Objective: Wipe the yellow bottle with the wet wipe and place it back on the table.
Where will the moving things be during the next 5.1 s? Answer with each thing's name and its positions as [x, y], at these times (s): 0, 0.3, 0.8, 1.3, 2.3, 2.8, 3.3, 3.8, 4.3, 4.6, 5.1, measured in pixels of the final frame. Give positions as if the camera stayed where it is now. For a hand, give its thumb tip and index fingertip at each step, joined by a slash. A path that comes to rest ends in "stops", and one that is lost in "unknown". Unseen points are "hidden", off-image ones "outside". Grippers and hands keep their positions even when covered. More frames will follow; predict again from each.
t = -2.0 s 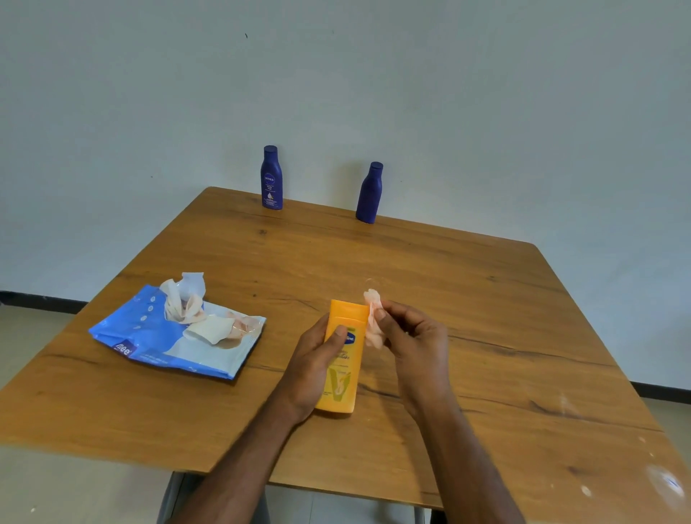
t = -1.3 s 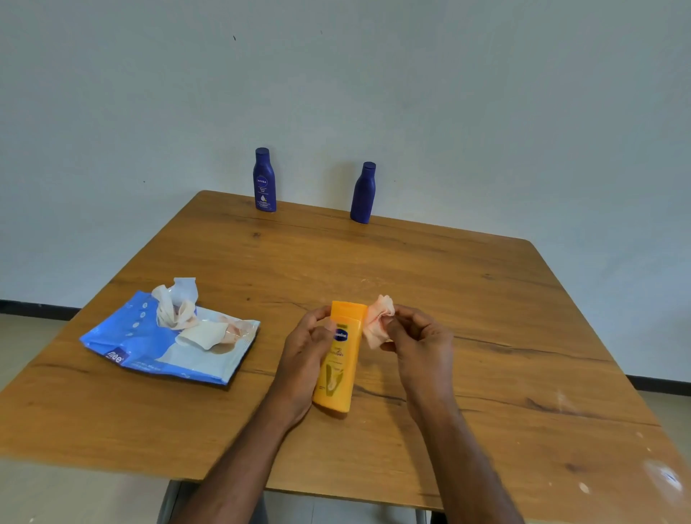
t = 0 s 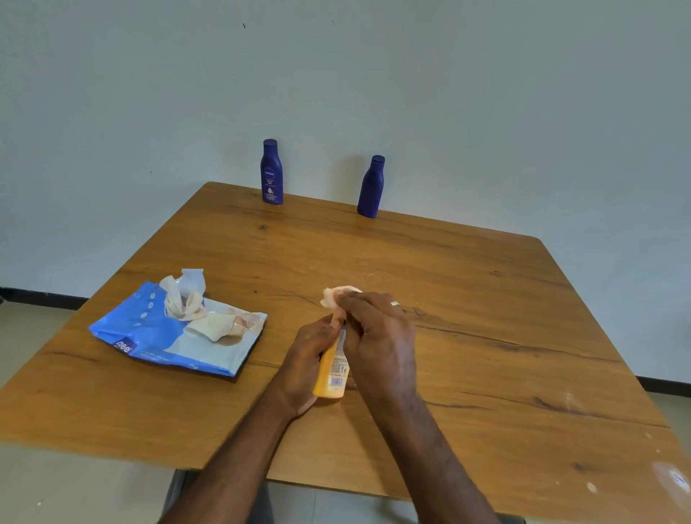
yellow lotion bottle: [336, 354] [341, 340] [355, 346] [355, 345] [350, 344] [349, 344] [349, 336] [349, 340] [350, 345] [353, 343] [356, 353]
pink-stained wet wipe: [338, 298] [362, 295] [361, 317] [365, 332] [348, 330] [344, 332] [328, 348] [334, 343] [356, 339] [375, 380] hidden
left hand: [339, 316]/[363, 318] [334, 311]/[356, 314] [344, 322]/[363, 316] [335, 317]/[351, 313] [346, 319]/[346, 296] [344, 318]/[349, 297] [340, 314]/[354, 298] [346, 320]/[344, 284] [345, 318]/[345, 289] [345, 317]/[345, 290] [358, 327]/[352, 297]
right hand: [353, 311]/[341, 295] [374, 300]/[369, 283] [376, 330]/[367, 316] [371, 348]/[364, 331] [357, 350]/[347, 332] [351, 349]/[343, 331] [335, 371]/[327, 352] [344, 359]/[334, 343] [367, 357]/[354, 340] [383, 388]/[373, 371] [372, 363]/[361, 347]

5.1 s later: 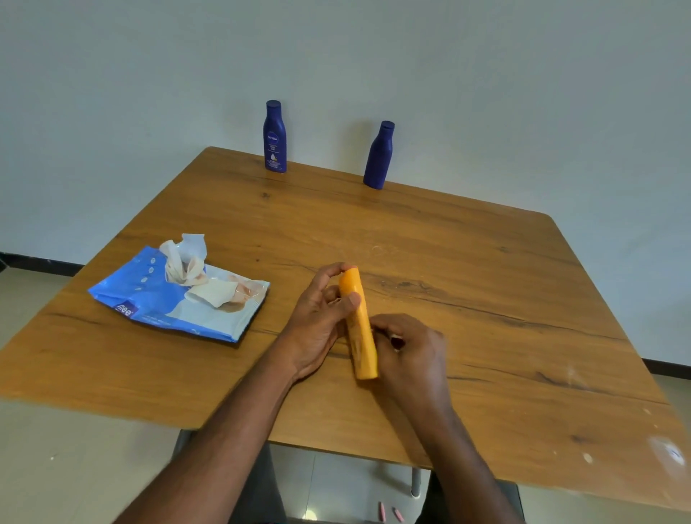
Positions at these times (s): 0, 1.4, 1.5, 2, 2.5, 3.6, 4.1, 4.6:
pink-stained wet wipe: hidden [365, 305] [371, 289] [357, 313] [363, 319] [362, 327] [357, 345] [346, 272]
left hand: [362, 297]/[357, 267] [344, 287]/[349, 262] [350, 288]/[355, 264] [349, 288]/[353, 265] [348, 290]/[351, 266] [344, 285]/[351, 265] [343, 286]/[350, 267] [347, 290]/[358, 268]
right hand: [376, 333]/[365, 317] [370, 326]/[362, 309] [375, 301]/[374, 283] [371, 326]/[366, 305] [366, 328]/[361, 309] [375, 338]/[363, 325] [371, 363]/[356, 348] [360, 286]/[350, 274]

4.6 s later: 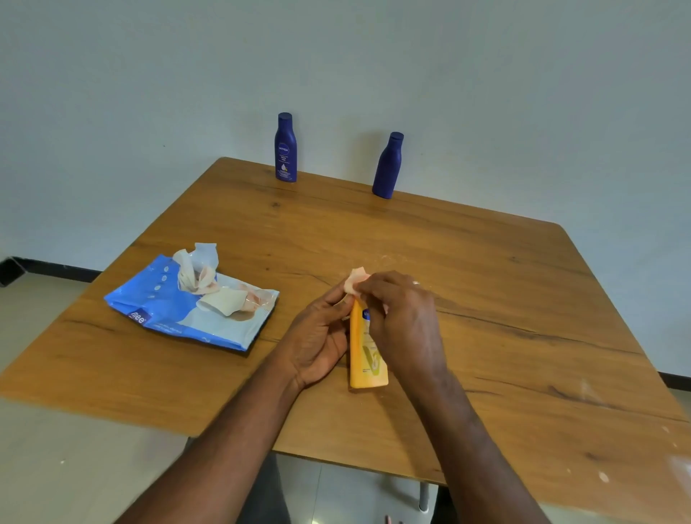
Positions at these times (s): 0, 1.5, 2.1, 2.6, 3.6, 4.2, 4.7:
pink-stained wet wipe: [355, 282] [381, 320] [381, 334] [378, 364] [369, 294] [369, 330] [397, 342]
left hand: [356, 300]/[367, 278] [355, 295]/[362, 277] [358, 298]/[364, 280] [359, 299]/[365, 281] [359, 299]/[368, 282] [358, 301]/[363, 281] [367, 312]/[359, 292]
right hand: [369, 297]/[358, 284] [383, 335]/[380, 321] [386, 346]/[381, 331] [386, 377]/[378, 363] [372, 311]/[369, 295] [348, 351]/[363, 317] [392, 362]/[398, 339]

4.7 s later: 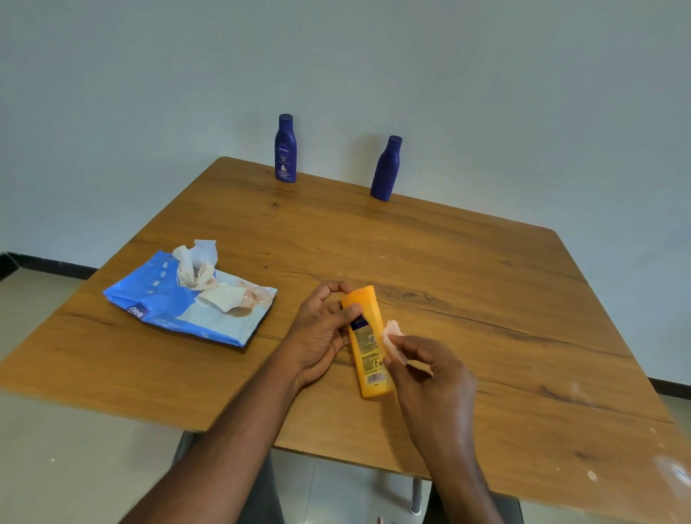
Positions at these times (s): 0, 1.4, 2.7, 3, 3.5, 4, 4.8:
yellow lotion bottle: [368, 341] [368, 352] [359, 330] [351, 322] [345, 322] [347, 321] [361, 324]
pink-stained wet wipe: [393, 340] [360, 333] [369, 325] [338, 342] [334, 334] [340, 315] [367, 346]
left hand: [364, 310]/[356, 291] [357, 304]/[370, 298] [368, 307]/[365, 288] [351, 302]/[344, 279] [343, 302]/[345, 272] [348, 299]/[344, 280] [347, 295]/[342, 279]
right hand: [388, 360]/[394, 337] [375, 346]/[356, 346] [376, 343]/[364, 330] [348, 365]/[332, 354] [345, 355]/[326, 348] [350, 330]/[332, 331] [374, 371]/[361, 356]

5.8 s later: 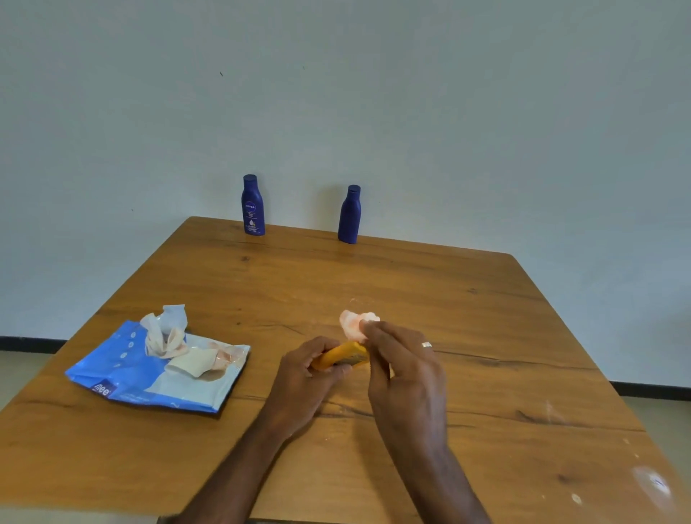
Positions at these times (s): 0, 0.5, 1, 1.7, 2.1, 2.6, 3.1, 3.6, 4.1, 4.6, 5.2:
yellow lotion bottle: [341, 354] [339, 358] [339, 354] [343, 348] [346, 347] [335, 344] [329, 343] [307, 329] [298, 322] [323, 340] [330, 338]
pink-stained wet wipe: [357, 324] [362, 326] [358, 324] [367, 319] [371, 316] [353, 327] [339, 308] [341, 349] [346, 348] [354, 355] [346, 370]
left hand: [350, 367]/[352, 352] [352, 366]/[356, 351] [351, 364]/[356, 353] [349, 362]/[353, 348] [349, 361]/[355, 350] [341, 354]/[345, 338] [331, 347]/[340, 337] [313, 336]/[320, 329] [317, 322]/[316, 319] [329, 339]/[336, 344] [335, 338]/[337, 342]
right hand: [374, 341]/[365, 322] [373, 364]/[360, 338] [371, 352]/[360, 332] [385, 344]/[369, 325] [392, 342]/[376, 321] [360, 352]/[350, 328] [347, 325]/[339, 307] [349, 373]/[339, 351] [351, 369]/[344, 352] [355, 386]/[348, 363] [342, 403]/[331, 389]

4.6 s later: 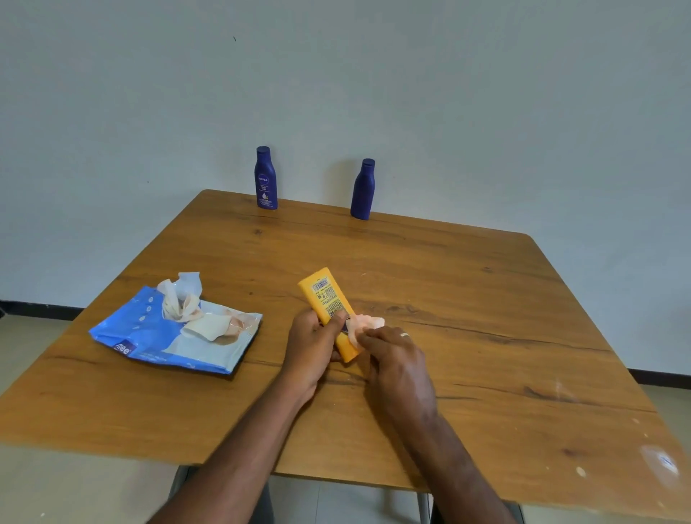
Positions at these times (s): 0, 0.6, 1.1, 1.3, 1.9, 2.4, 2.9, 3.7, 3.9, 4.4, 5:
yellow lotion bottle: [334, 311] [340, 310] [338, 315] [339, 312] [373, 345] [380, 362] [362, 359] [396, 272] [418, 234] [462, 202] [470, 203]
pink-stained wet wipe: [364, 326] [355, 340] [367, 334] [345, 341] [387, 309] [403, 314] [379, 315] [442, 264] [463, 251] [490, 225] [492, 231]
left hand: [339, 310]/[347, 316] [345, 309]/[347, 314] [342, 310]/[346, 315] [344, 309]/[347, 317] [371, 349]/[388, 324] [355, 332]/[348, 291] [369, 343]/[355, 293] [396, 256]/[388, 231] [417, 225]/[415, 206] [460, 193]/[456, 180] [467, 197]/[466, 185]
right hand: [364, 355]/[358, 334] [351, 371]/[340, 358] [371, 353]/[358, 337] [342, 370]/[330, 365] [386, 308]/[371, 316] [390, 332]/[393, 318] [384, 343]/[374, 318] [451, 264]/[444, 258] [466, 254]/[465, 250] [495, 221]/[497, 217] [496, 226]/[500, 222]

